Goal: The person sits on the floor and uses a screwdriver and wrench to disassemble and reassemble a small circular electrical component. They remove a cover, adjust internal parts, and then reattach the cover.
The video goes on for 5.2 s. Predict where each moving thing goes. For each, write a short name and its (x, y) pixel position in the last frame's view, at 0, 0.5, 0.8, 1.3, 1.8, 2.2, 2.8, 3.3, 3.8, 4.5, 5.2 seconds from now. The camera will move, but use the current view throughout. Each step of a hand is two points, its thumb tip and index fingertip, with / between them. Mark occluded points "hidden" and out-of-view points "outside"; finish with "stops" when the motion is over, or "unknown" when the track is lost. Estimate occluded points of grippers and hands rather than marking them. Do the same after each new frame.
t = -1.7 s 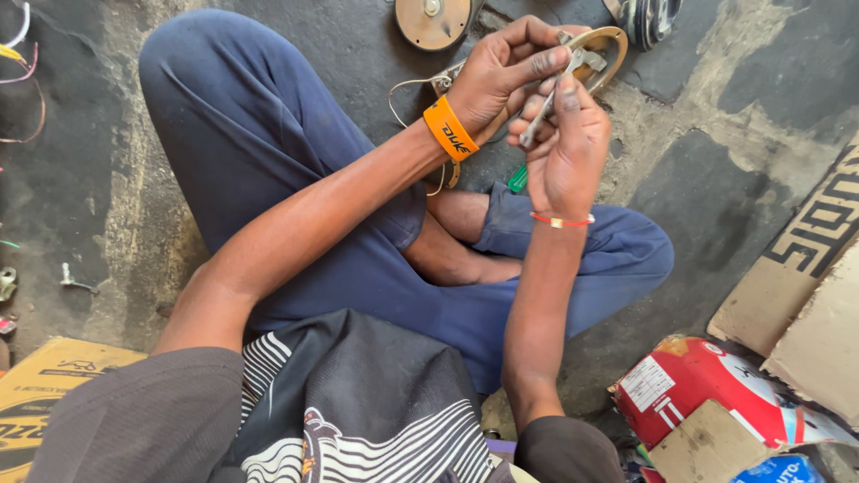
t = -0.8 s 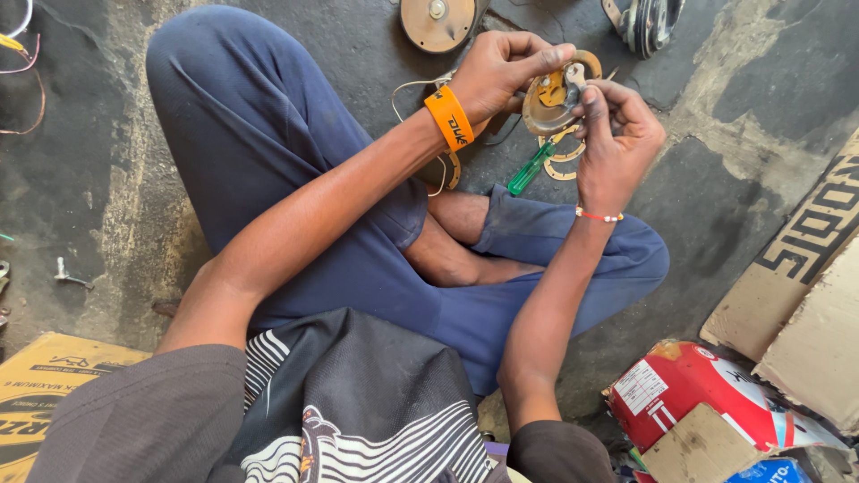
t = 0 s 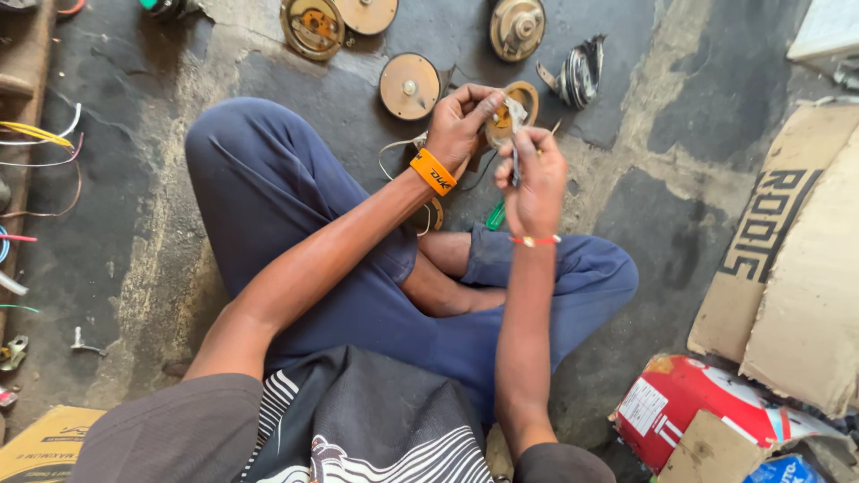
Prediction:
round brass horn housing: (511, 111) (515, 124) (516, 129) (525, 114) (532, 116) (497, 120) (497, 136) (498, 138) (498, 123) (483, 123) (500, 139)
small silver wrench: (517, 141) (528, 132) (530, 132) (523, 133) (518, 130) (497, 134) (507, 136) (510, 137) (497, 132) (512, 139) (506, 139)
left hand: (496, 93)/(501, 93) (508, 94)/(512, 106) (509, 102)/(519, 112) (506, 102)/(513, 99) (511, 98)/(520, 99) (487, 75)/(501, 96) (494, 93)/(502, 114) (498, 102)/(520, 97) (490, 91)/(514, 99) (485, 82)/(506, 98) (502, 101)/(520, 121)
right hand: (525, 132)/(522, 133) (533, 127)/(529, 121) (535, 131)/(531, 126) (524, 122)/(520, 128) (519, 124)/(516, 125) (499, 137)/(497, 134) (511, 137)/(509, 135) (510, 138)/(508, 138) (494, 130)/(502, 135) (514, 144)/(507, 145) (505, 141)/(508, 146)

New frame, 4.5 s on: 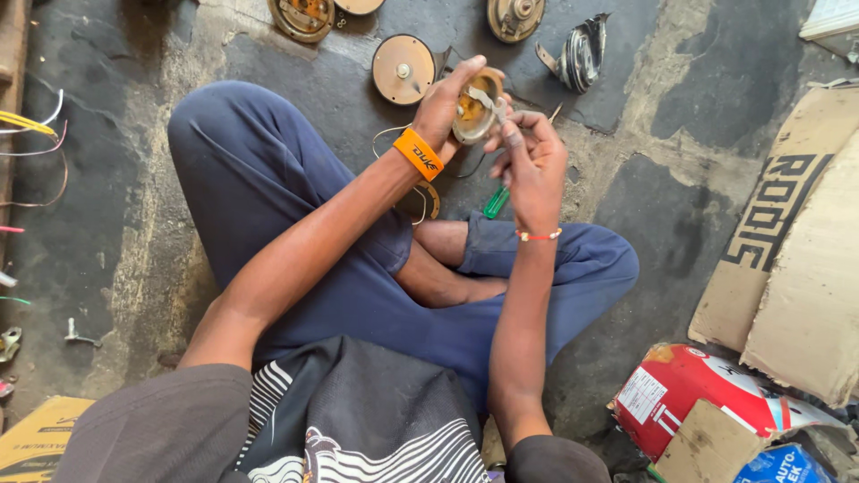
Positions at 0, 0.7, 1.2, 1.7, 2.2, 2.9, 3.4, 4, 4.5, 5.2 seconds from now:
round brass horn housing: (476, 106) (495, 122) (495, 107) (481, 106) (496, 100) (511, 114) (493, 118) (490, 123) (510, 149) (424, 37)
small silver wrench: (503, 121) (499, 116) (508, 112) (509, 125) (505, 157) (483, 174) stops
thin black wire: (472, 170) (472, 170) (472, 170) (472, 170) (472, 170) (523, 157) (522, 151) (517, 155) (506, 149) (494, 142)
left hand: (478, 62)/(500, 79) (495, 82)/(515, 103) (483, 72)/(509, 81) (463, 59)/(508, 71) (487, 95)/(510, 64) (522, 151)/(522, 110) (485, 73)/(505, 92) (489, 88)/(486, 110) (503, 98)/(493, 121) (406, 26)/(405, 22)
right hand: (508, 127)/(501, 128) (499, 124)/(502, 130) (485, 110)/(489, 117) (513, 131)/(507, 129) (516, 166)/(516, 160) (514, 156)/(510, 150) (525, 147)/(524, 144) (533, 129)/(516, 124) (529, 126)/(526, 116) (492, 151)/(509, 125)

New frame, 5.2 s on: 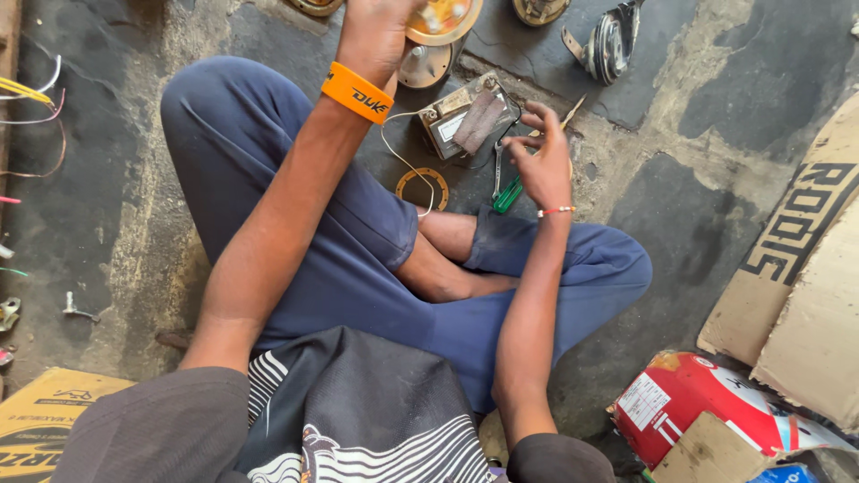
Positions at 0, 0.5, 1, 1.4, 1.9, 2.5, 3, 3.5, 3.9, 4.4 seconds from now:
round brass horn housing: (440, 11) (430, 32) (411, 79) (408, 88) (413, 91) stops
thin black wire: (510, 129) (459, 161) (510, 112) (513, 112) (508, 90) stops
left hand: outside (429, 49)/(431, 22) (429, 128)/(414, 45) (418, 132)/(402, 49) (400, 121)/(418, 44) stops
right hand: (508, 139)/(527, 110) (453, 184)/(448, 177) (510, 130)/(497, 126) (513, 130)/(501, 124) (490, 117)/(492, 109) (470, 115)/(472, 110) (473, 111)/(475, 106) (469, 116)/(471, 113) stops

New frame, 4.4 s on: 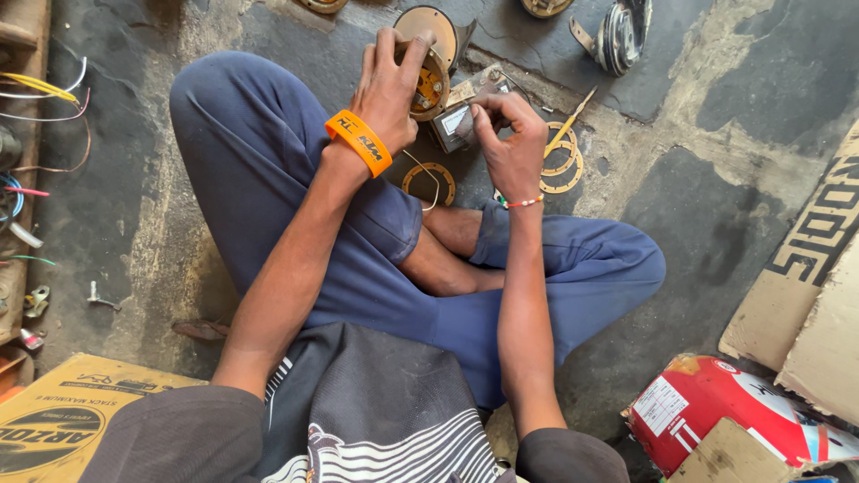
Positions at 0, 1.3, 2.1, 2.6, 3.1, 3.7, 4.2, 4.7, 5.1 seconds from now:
thin black wire: (513, 83) (513, 87) (513, 88) (515, 89) (516, 89) (517, 90) (523, 96) stops
right hand: (475, 110)/(477, 105) (482, 103)/(483, 101) (480, 107)/(480, 104) (475, 114)/(476, 111) (484, 101)/(486, 99) (481, 112)/(480, 111) (469, 126)/(470, 121) stops

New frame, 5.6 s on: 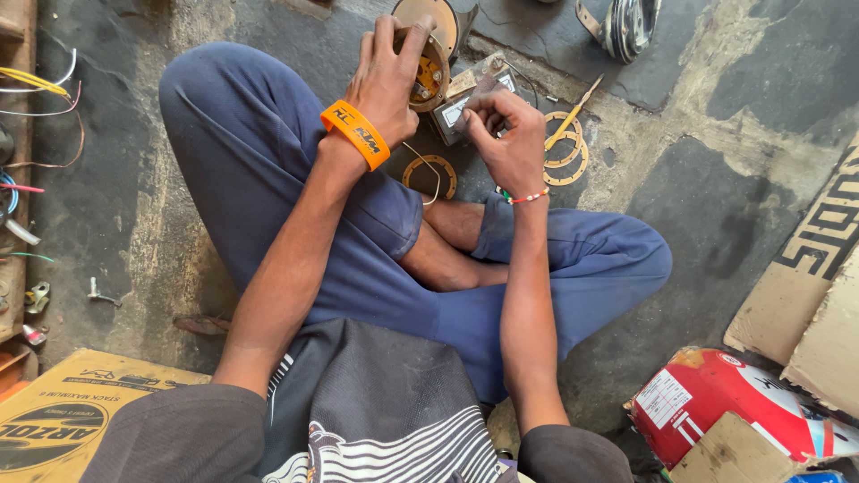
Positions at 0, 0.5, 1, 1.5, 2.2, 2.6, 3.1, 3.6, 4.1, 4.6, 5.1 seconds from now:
round brass horn housing: (423, 72) (423, 73) (423, 74) (414, 60) (388, 30) (387, 31) (426, 72) stops
left hand: (399, 102)/(428, 19) (399, 102)/(426, 19) (401, 104)/(427, 18) (405, 99)/(408, 10) (403, 57)/outside (401, 57)/outside (404, 98)/(433, 16) (406, 102)/(438, 19) stops
right hand: (466, 115)/(470, 114) (464, 119)/(470, 117) (464, 121)/(467, 116) (478, 98)/(481, 96) (467, 100)/(471, 92) (468, 97)/(473, 93) (498, 90)/(498, 84) (483, 94)/(482, 87) (491, 89)/(491, 85) (481, 99)/(482, 93) (485, 93)/(485, 89)

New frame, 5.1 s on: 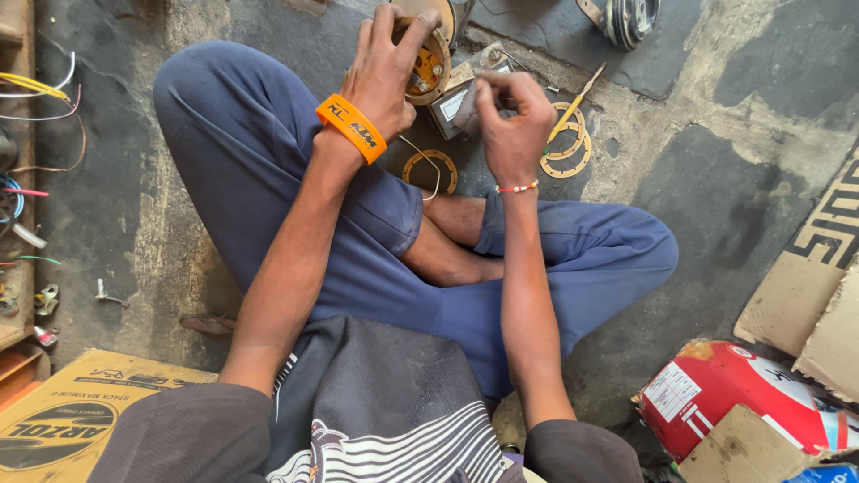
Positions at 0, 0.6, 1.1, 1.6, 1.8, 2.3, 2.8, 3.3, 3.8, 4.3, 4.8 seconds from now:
round brass horn housing: (423, 67) (423, 67) (423, 66) (422, 66) (423, 66) (444, 54) (535, 68) (549, 39) (541, 42) (525, 20) outside
thin black wire: (521, 64) (520, 66) (520, 63) (522, 63) (525, 62) (530, 101) stops
left hand: (400, 97)/(430, 13) (401, 97)/(432, 16) (398, 96)/(432, 13) (398, 97)/(432, 14) (399, 95)/(430, 14) (449, 99)/(449, 7) (528, 128)/(585, 8) (546, 34)/(563, 0) (536, 51)/outside (510, 24)/outside outside
right hand: (480, 84)/(480, 80) (477, 89)/(477, 85) (485, 81)/(485, 79) (492, 80)/(491, 77) (539, 65)/(538, 64) (600, 106)/(589, 104) (581, 78)/(560, 63) (573, 82)/(565, 56) (562, 86)/(556, 60) (590, 80)/(580, 55) (640, 81)/(635, 70)

